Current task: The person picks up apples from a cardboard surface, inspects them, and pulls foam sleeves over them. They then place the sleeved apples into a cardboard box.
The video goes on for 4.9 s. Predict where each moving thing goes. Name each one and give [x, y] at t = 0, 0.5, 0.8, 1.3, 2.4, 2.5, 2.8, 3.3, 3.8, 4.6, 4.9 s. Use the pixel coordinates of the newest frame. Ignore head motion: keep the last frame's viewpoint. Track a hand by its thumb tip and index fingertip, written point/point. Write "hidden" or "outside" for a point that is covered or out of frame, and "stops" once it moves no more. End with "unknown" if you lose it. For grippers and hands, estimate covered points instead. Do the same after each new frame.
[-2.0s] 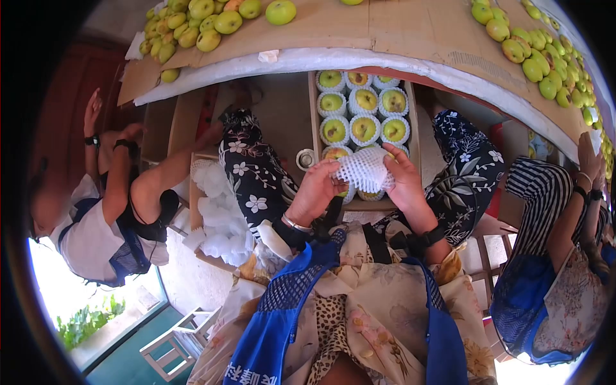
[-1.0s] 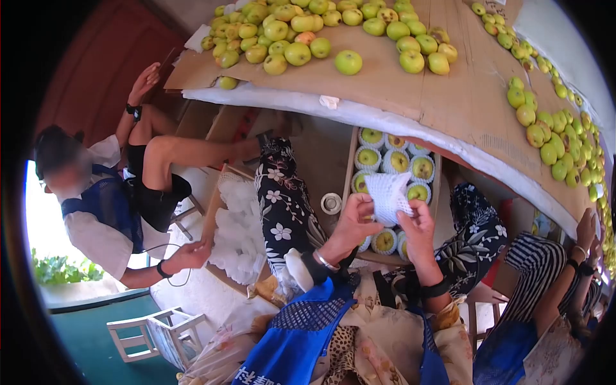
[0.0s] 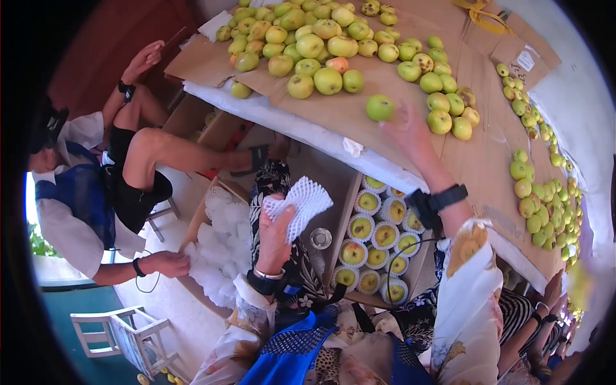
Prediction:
white foam net sleeve: [301, 204] [308, 221] [371, 263] [380, 288] [403, 267] [398, 262] [388, 266] [409, 265] [407, 264] [394, 263] [391, 267]
green apple: [380, 108] [416, 109] [591, 229] [424, 305] [401, 293] [400, 293] [396, 287] [417, 277] [400, 278] [390, 268] [387, 270]
left hand: [291, 209]/[286, 196] [299, 225]/[297, 215] [353, 258]/[356, 242] [368, 273]/[374, 268] [389, 296]/[390, 279] [382, 287]/[383, 274] [380, 282]/[380, 272] [398, 288]/[396, 280] [393, 285]/[392, 259] [379, 270]/[376, 249] [380, 277]/[382, 253]
right hand: [380, 128]/[397, 105] [410, 122]/[420, 94] [589, 257]/[601, 203] [439, 315]/[423, 287] [394, 307]/[411, 281] [391, 308]/[409, 280] [386, 301]/[410, 273] [404, 282]/[435, 267] [407, 291]/[420, 276] [397, 288]/[402, 283] [387, 287]/[412, 270]

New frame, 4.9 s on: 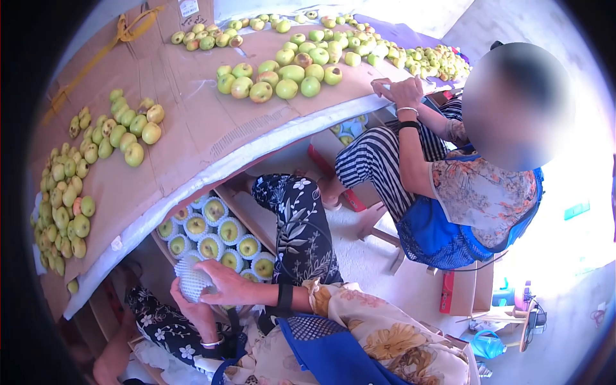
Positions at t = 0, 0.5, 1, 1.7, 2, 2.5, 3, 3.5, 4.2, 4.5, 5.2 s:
white foam net sleeve: [192, 279] [203, 278] [201, 277] [212, 274] [212, 287] [193, 297] [207, 290] [211, 290] [196, 295] [198, 294] [207, 293]
green apple: [193, 283] [203, 282] [203, 285] [212, 276] [208, 287] [195, 296] [206, 291] [207, 290] [197, 294] [197, 295] [207, 293]
left hand: [203, 289]/[180, 278] [202, 293]/[188, 275] [191, 292]/[185, 284] [197, 294]/[189, 287] [184, 277]/[198, 270] [179, 287]/[189, 274] [182, 285]/[189, 277] [183, 284]/[194, 275] [182, 290]/[191, 278] [176, 290]/[188, 279] [192, 286]/[195, 281]
right hand: [205, 293]/[198, 265] [210, 289]/[202, 260] [212, 290]/[206, 271] [223, 280]/[211, 262] [219, 292]/[207, 274] [214, 308]/[197, 297] [219, 290]/[212, 276] [218, 292]/[207, 274] [207, 286]/[203, 280] [205, 292]/[196, 275] [201, 293]/[195, 279]

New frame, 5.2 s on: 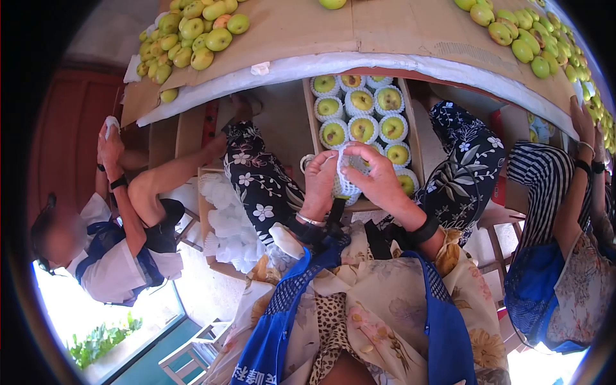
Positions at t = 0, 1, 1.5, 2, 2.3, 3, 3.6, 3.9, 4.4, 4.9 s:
white foam net sleeve: [346, 173] [353, 181] [355, 193] [332, 172] [334, 169] [342, 169] [353, 167] [344, 164] [349, 167] [341, 162]
green apple: [346, 174] [353, 182] [357, 190] [331, 166] [333, 164] [343, 164] [353, 165] [343, 164] [349, 167] [341, 162]
left hand: [332, 156]/[339, 153] [326, 150]/[349, 158] [349, 164]/[361, 159] [318, 154]/[339, 154] [310, 152]/[327, 150] [316, 153]/[335, 144] [328, 150]/[351, 148] [340, 159]/[341, 145] [348, 162]/[348, 148] [318, 141]/[345, 136]
right hand: [344, 170]/[347, 152] [357, 158]/[356, 146] [352, 158]/[354, 143] [355, 173]/[350, 156] [346, 182]/[348, 163] [335, 194]/[359, 136] [347, 181]/[359, 131] [344, 196]/[366, 129] [341, 192]/[348, 138] [338, 188]/[334, 130]

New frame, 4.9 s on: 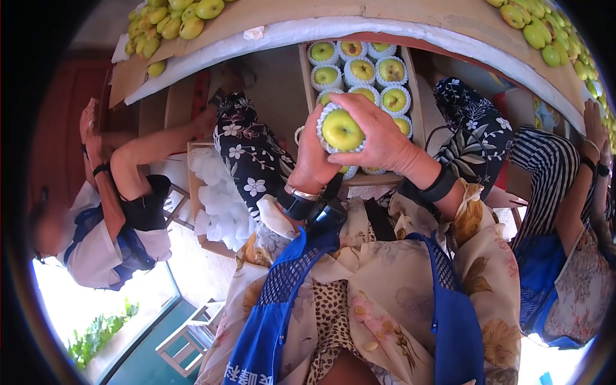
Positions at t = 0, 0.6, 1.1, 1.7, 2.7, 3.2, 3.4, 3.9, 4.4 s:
white foam net sleeve: [342, 129] [345, 147] [366, 160] stops
green apple: [342, 129] [347, 146] [367, 159] stops
left hand: [316, 107]/[345, 102] [336, 124]/[349, 124] [321, 138]/[330, 138] [323, 140]/[331, 140] [320, 140]/[329, 140] [209, 179]/[211, 172] [218, 191]/[222, 184] [227, 189]/[230, 186] [228, 197]/[231, 194]
right hand: [337, 158]/[334, 93] [347, 163]/[342, 124] [370, 171]/[367, 143] [373, 173]/[369, 145] [361, 149]/[369, 142] [363, 141]/[369, 150] [364, 141]/[367, 153] [362, 145]/[364, 149] [404, 152]/[402, 136]

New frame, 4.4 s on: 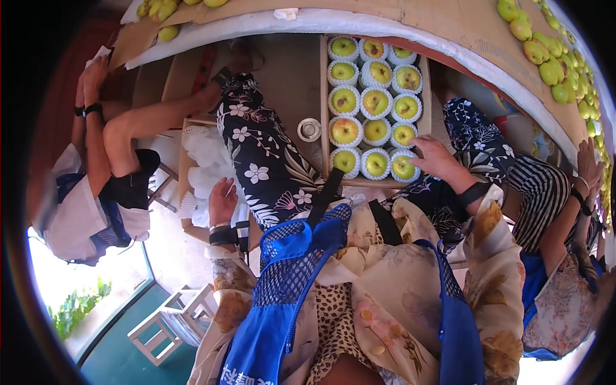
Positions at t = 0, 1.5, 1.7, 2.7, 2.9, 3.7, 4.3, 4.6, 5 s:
white foam net sleeve: hidden hidden hidden hidden [199, 184] [357, 157] [375, 169] [373, 164] [358, 144]
left hand: [222, 181]/[225, 178] [236, 184]/[231, 179] [245, 192]/[239, 179] [217, 180]/[206, 178] [197, 186]/[190, 185] [363, 150]/[351, 139] [371, 168]/[367, 153] [373, 161]/[366, 147] [352, 142]/[341, 137]
right hand: [411, 160]/[411, 144] [409, 159]/[405, 131] [429, 152]/[426, 134] [413, 153]/[410, 139] [406, 151]/[404, 136] [376, 156]/[374, 149] [381, 147]/[381, 147] [381, 152]/[381, 144] [361, 174]/[368, 158]

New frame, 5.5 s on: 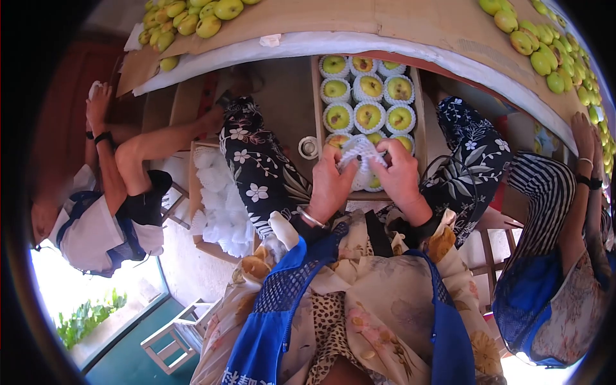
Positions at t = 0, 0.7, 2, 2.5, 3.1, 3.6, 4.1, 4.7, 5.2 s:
white foam net sleeve: [361, 159] [359, 167] [351, 165] [380, 228] [373, 168] [350, 132] [271, 128] [286, 135] [292, 136]
left hand: [352, 164]/[341, 159] [351, 166]/[354, 156] [372, 195]/[376, 166] [381, 233]/[389, 223] [381, 194]/[372, 186] [358, 165]/[354, 137] [269, 142]/[279, 139] [286, 147]/[291, 141] [292, 150]/[295, 149]
right hand: [371, 163]/[380, 152] [369, 149]/[366, 145] [336, 165]/[340, 154] [365, 244]/[381, 233] [380, 128]/[381, 114] [343, 97]/[344, 79] outside outside [326, 4]/outside

